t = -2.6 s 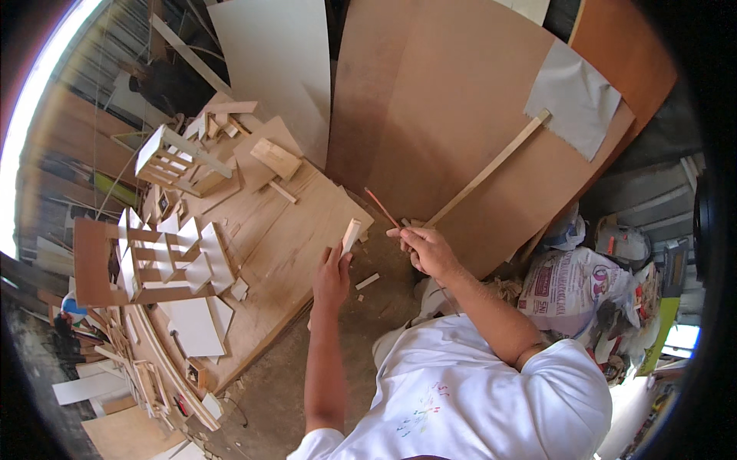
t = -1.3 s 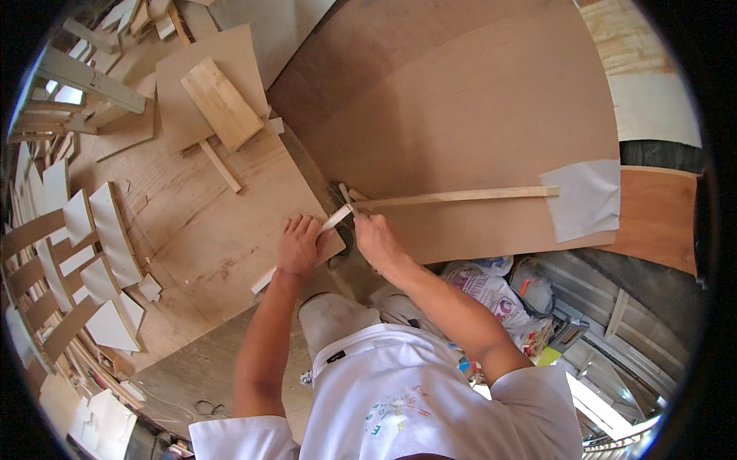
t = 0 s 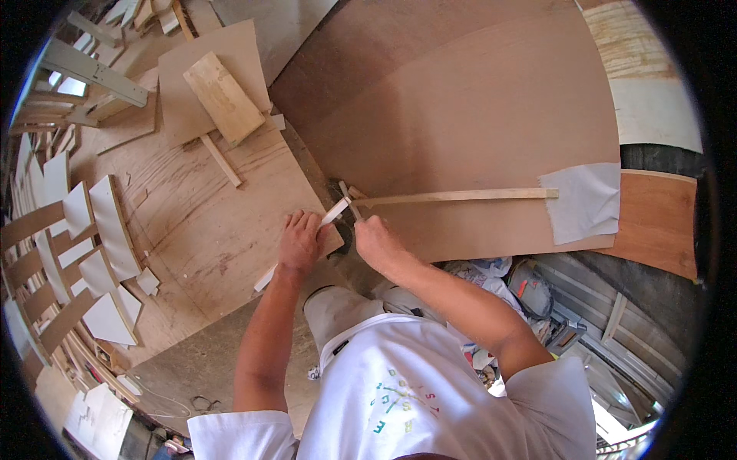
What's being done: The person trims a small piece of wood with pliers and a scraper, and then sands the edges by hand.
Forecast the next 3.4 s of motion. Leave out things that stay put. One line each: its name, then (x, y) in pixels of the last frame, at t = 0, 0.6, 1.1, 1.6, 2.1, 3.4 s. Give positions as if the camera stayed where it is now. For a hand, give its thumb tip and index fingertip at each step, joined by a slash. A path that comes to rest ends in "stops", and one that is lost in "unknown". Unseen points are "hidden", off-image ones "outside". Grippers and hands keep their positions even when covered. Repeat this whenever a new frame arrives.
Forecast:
right hand: (366, 226)/(367, 231) (361, 210)/(360, 214) (358, 211)/(362, 217) (358, 214)/(361, 218) (367, 221)/(369, 225) (366, 226)/(369, 231)

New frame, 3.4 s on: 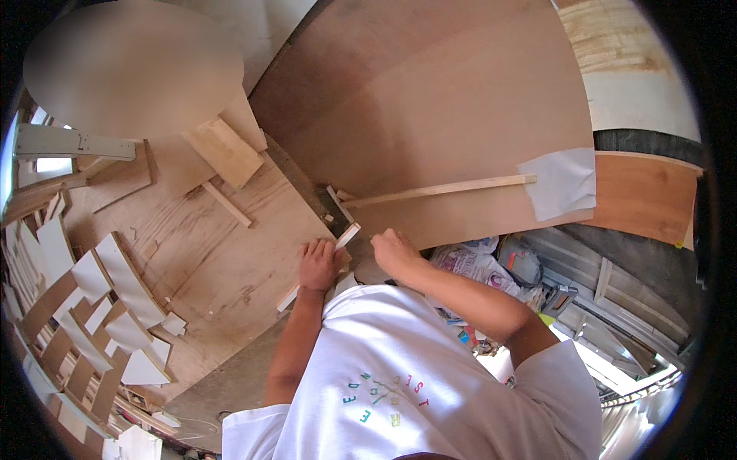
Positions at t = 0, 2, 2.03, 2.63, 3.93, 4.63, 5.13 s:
thin wooden strip with white facing: (319, 266) (322, 263) (322, 263) (317, 254) (366, 454) outside outside
reddish hacksaw blade: (366, 238) hidden hidden hidden outside outside outside
left hand: (341, 249)/(333, 248) (343, 248)/(334, 246) (343, 249)/(335, 247) (338, 235)/(327, 234) outside/(361, 446) outside outside
right hand: (369, 239)/(371, 242) (374, 236)/(374, 236) (373, 231)/(372, 231) (425, 277)/(425, 276) outside outside outside

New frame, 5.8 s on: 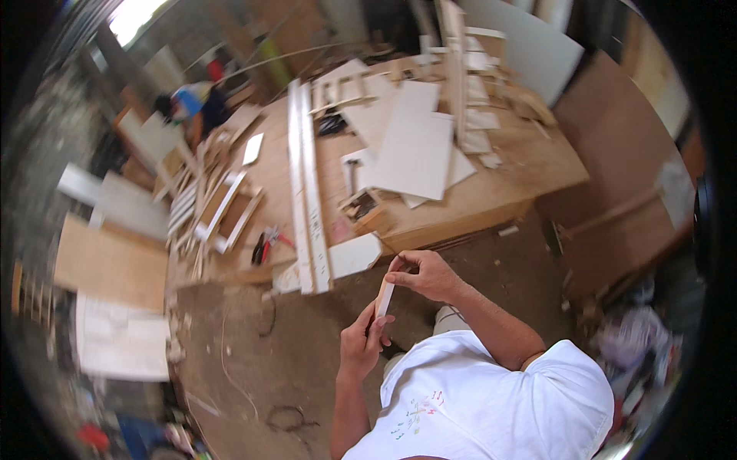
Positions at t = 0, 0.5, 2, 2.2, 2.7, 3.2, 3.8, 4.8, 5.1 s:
thin wooden strip with white facing: (381, 306) (484, 282) (565, 177) (566, 177) (566, 177) (561, 181) (564, 184) (566, 186) (568, 190)
reddish hacksaw blade: (403, 262) (549, 259) (602, 185) (591, 174) (588, 180) (585, 177) (586, 181) hidden hidden
left hand: (383, 316)/(381, 299) (486, 284)/(488, 277) (577, 176)/(575, 172) (576, 176)/(573, 172) (578, 175)/(573, 174) (574, 180)/(570, 178) (579, 183)/(577, 181) stops
right hand: (388, 278)/(394, 275) (545, 263)/(538, 263) (606, 188)/(602, 190) (595, 177)/(594, 181) (589, 179)/(589, 184) stops

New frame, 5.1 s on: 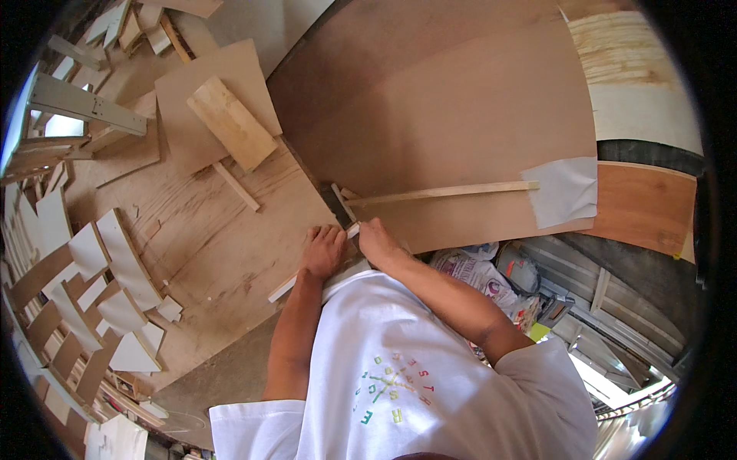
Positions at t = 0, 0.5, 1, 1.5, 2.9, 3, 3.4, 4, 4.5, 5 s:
right hand: (365, 233)/(364, 234) (354, 233)/(353, 234) (363, 242)/(362, 243) (355, 237)/(354, 239) (358, 241)/(359, 244) (369, 255)/(370, 258) (366, 253)/(365, 255) (365, 248)/(362, 249) (368, 251)/(367, 252) (375, 261)/(374, 261)

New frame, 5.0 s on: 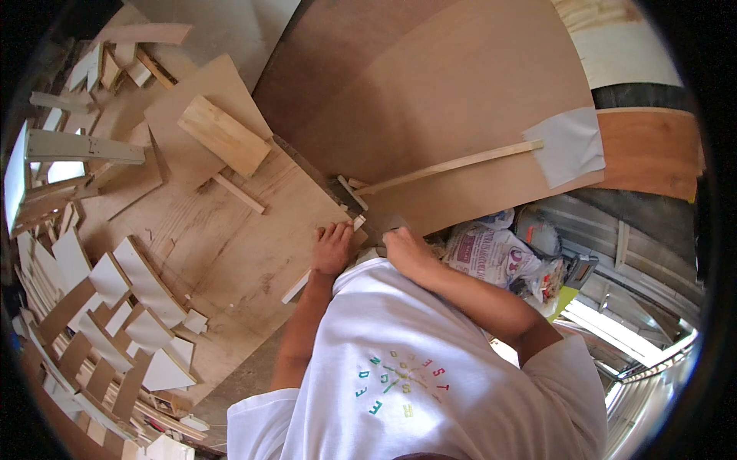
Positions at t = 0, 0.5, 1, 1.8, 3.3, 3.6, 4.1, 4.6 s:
thin wooden strip with white facing: (325, 259) (323, 259) (326, 260) (326, 263) (360, 422) (323, 439) (276, 454) (224, 458)
reddish hacksaw blade: (378, 232) hidden hidden (408, 247) (357, 427) (314, 456) outside (192, 439)
left hand: (350, 239)/(352, 223) (348, 241)/(347, 224) (351, 241)/(350, 225) (351, 237)/(348, 225) (361, 415)/(351, 411) (322, 434)/(313, 430) (275, 452)/(268, 448) (223, 459)/(218, 455)
right hand: (387, 243)/(387, 244) (381, 241)/(383, 245) (380, 234)/(380, 234) (404, 254)/(405, 258) (359, 414)/(354, 406) (321, 440)/(315, 437) (267, 454)/(265, 450) (190, 430)/(192, 430)

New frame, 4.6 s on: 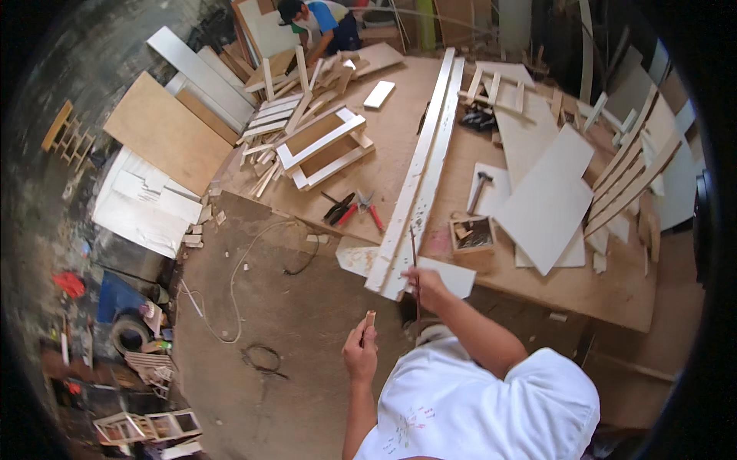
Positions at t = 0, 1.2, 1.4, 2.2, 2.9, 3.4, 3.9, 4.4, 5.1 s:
thin wooden strip with white facing: (367, 331) (250, 187) (257, 187) (262, 229) (209, 220) (205, 209) (223, 215) (212, 219) (224, 243)
reddish hacksaw blade: (416, 274) (392, 192) stops
red-handled snips (pliers): (365, 206) (368, 214) (320, 207) (307, 222) (250, 214) (232, 201) (247, 214) (243, 220) (261, 242)
left hand: (370, 330)/(368, 321) (251, 187)/(260, 181) (255, 183)/(268, 181) (271, 227)/(273, 211) (219, 220)/(219, 205) (210, 208)/(213, 197) (223, 213)/(230, 211) (215, 221)/(218, 209) (228, 244)/(229, 231)
right hand: (409, 271)/(403, 275) (366, 230)/(375, 230) (321, 222)/(330, 220) (288, 231)/(290, 217) (259, 222)/(253, 201) (231, 206)/(237, 193) (242, 220)/(253, 215) (241, 227)/(246, 210) (255, 252)/(266, 240)

